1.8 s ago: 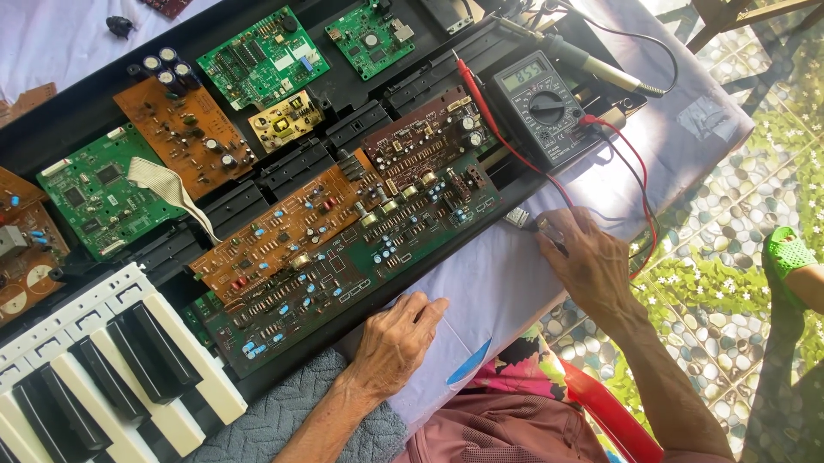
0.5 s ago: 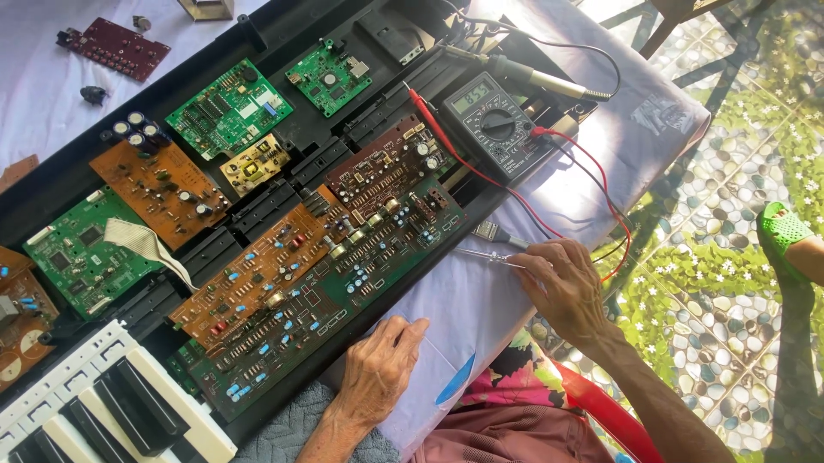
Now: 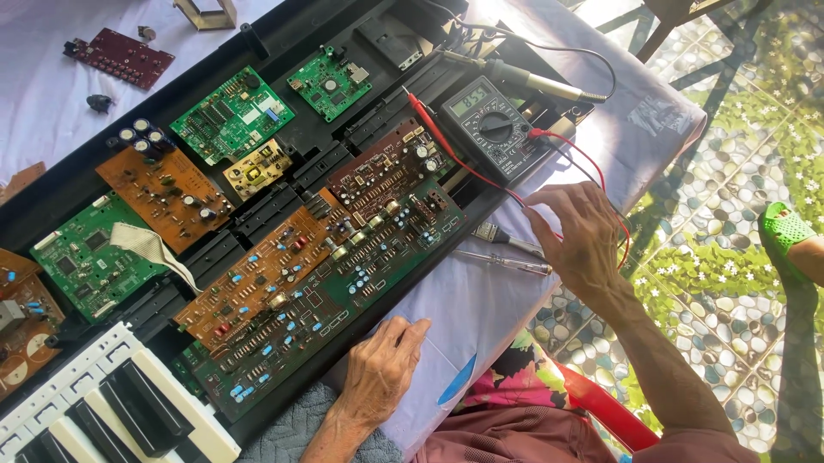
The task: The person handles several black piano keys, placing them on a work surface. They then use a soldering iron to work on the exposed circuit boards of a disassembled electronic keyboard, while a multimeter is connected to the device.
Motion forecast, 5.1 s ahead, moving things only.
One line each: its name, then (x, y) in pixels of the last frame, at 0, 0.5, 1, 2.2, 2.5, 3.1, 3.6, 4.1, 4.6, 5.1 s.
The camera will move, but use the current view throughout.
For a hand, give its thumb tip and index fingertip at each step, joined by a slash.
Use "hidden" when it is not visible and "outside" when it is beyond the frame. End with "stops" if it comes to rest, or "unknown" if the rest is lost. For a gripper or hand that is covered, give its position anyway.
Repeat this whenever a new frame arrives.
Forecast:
grey-handled soldering iron: (523, 77) (523, 77) (519, 75) (509, 89) (465, 96) (382, 66) (423, 82) (419, 90) (404, 94) (388, 104)
right hand: (525, 207)/(530, 202) (565, 117)/(569, 116) (546, 88)/(547, 81) (532, 37)/(509, 19) (485, 70)/(464, 27) (404, 11)/outside (454, 29)/(447, 23) (449, 40)/(445, 31) (422, 54)/(428, 24) (403, 68)/(414, 47)

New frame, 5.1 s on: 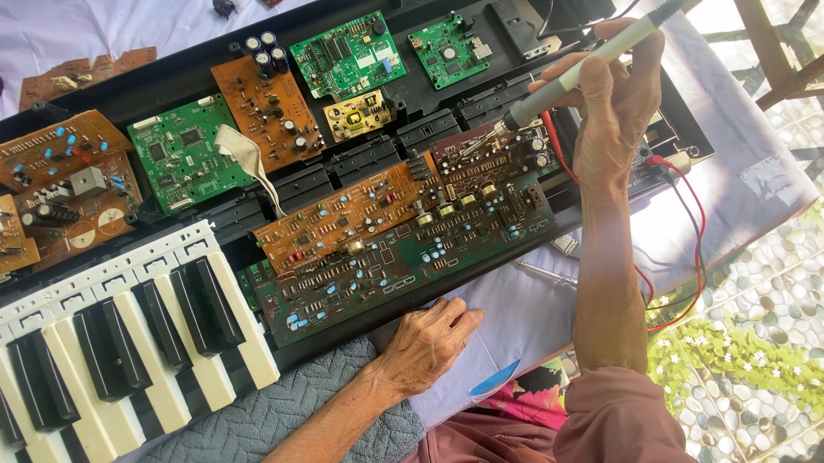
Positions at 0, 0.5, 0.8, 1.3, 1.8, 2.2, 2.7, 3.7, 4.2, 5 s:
grey-handled soldering iron: (559, 87) (558, 85) (543, 90) (540, 88) (567, 88) (593, 87) (612, 83) (619, 76) stops
right hand: (593, 55)/(599, 38) (603, 54)/(608, 38) (579, 64)/(585, 42) (580, 62)/(589, 41) (609, 58)/(618, 35) (638, 52)/(650, 34) (661, 51)/(673, 32) (657, 41)/(705, 18) (647, 44)/(691, 23) (648, 39)/(658, 44)

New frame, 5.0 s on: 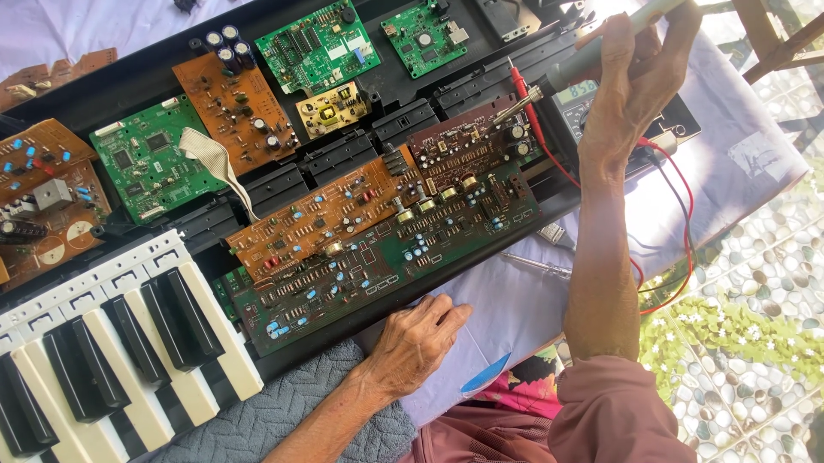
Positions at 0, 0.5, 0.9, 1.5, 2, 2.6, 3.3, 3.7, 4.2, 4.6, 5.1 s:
grey-handled soldering iron: (595, 54) (600, 55) (547, 63) (478, 97) (457, 110) (443, 125) (423, 144) (420, 147) (390, 172) (385, 173) (403, 152)
right hand: (621, 12)/(633, 18) (631, 16)/(632, 23) (562, 30)/(571, 22) (481, 79)/(489, 65) (463, 90)/(474, 76) (450, 108)/(463, 88) (423, 131)/(435, 109) (423, 134)/(437, 110) (398, 166)/(408, 146) (391, 169)/(403, 147) (406, 147)/(426, 125)

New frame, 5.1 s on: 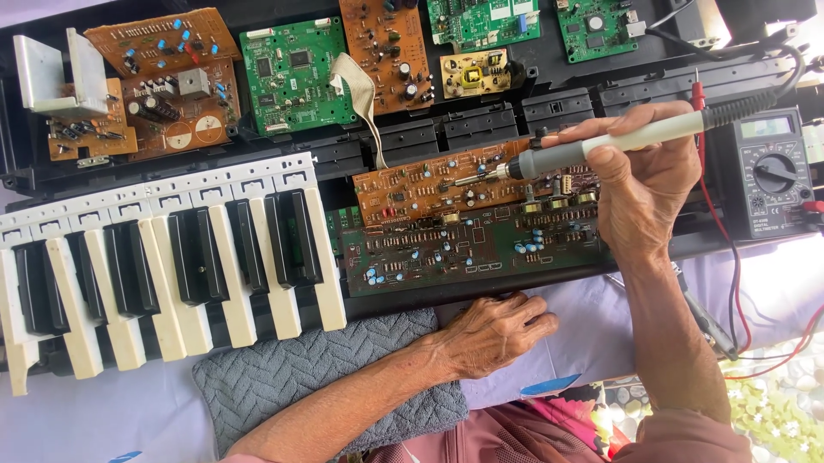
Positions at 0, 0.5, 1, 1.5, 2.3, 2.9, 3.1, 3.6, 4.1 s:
grey-handled soldering iron: (585, 152) (625, 131) (662, 124) (681, 124) (745, 119) (744, 126) (737, 118) (759, 120) (778, 124)
right hand: (596, 149)/(621, 130) (645, 122)/(671, 115) (682, 109)/(706, 105) (714, 106)/(733, 97) (791, 84)/(796, 77) (785, 99)/(797, 84) (782, 87)/(788, 80) (806, 86)/(811, 81) outside

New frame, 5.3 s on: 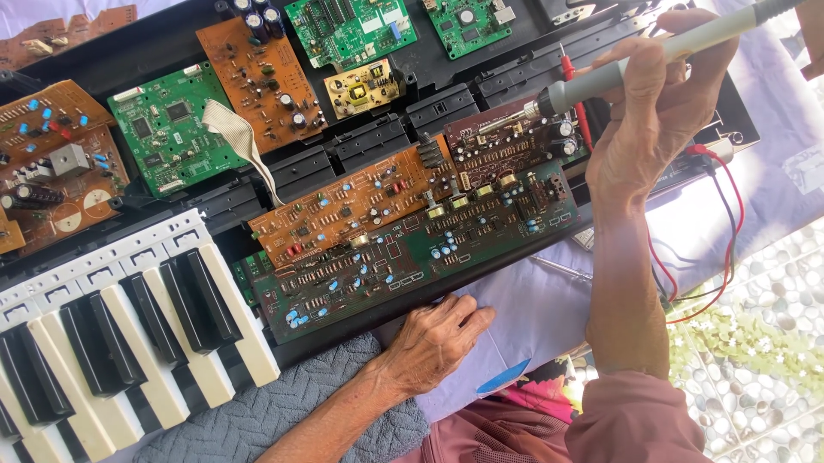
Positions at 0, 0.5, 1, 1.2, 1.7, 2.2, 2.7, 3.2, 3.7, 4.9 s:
grey-handled soldering iron: (621, 75) (603, 78) (630, 84) (622, 87) (650, 85) (652, 85) (609, 100) (628, 99) (632, 97) (586, 113)
right hand: (654, 44)/(664, 32) (626, 50)/(641, 40) (655, 42)/(667, 35) (650, 42)/(666, 30) (687, 42)/(712, 13) (693, 45)/(718, 9) (632, 65)/(640, 38) (652, 63)/(667, 40) (652, 65)/(696, 3) (601, 92)/(608, 56)

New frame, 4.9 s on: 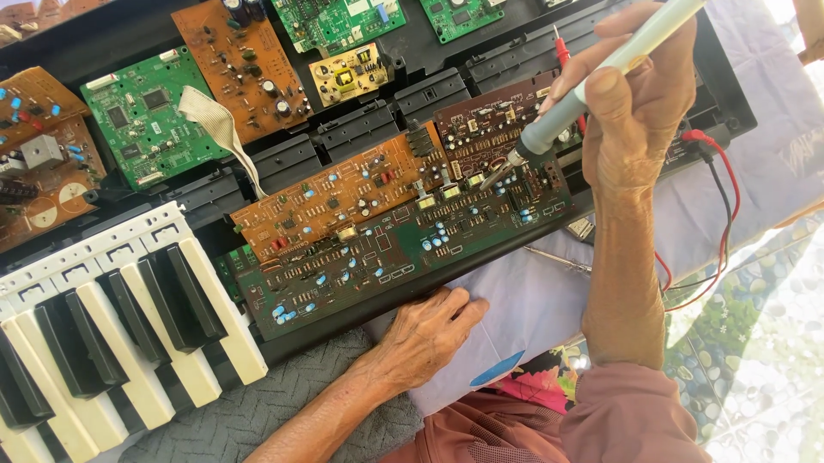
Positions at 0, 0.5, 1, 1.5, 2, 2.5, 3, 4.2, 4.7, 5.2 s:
grey-handled soldering iron: (582, 98) (564, 105) (557, 108) (553, 101) (595, 73) (588, 71) (586, 69) (614, 66) (648, 52) (667, 47)
right hand: (598, 74)/(606, 37) (570, 89)/(574, 56) (553, 105)/(568, 44) (539, 110)/(564, 33) (607, 63)/outside (589, 57)/outside (585, 60)/outside (628, 57)/outside (652, 33)/outside (681, 17)/outside

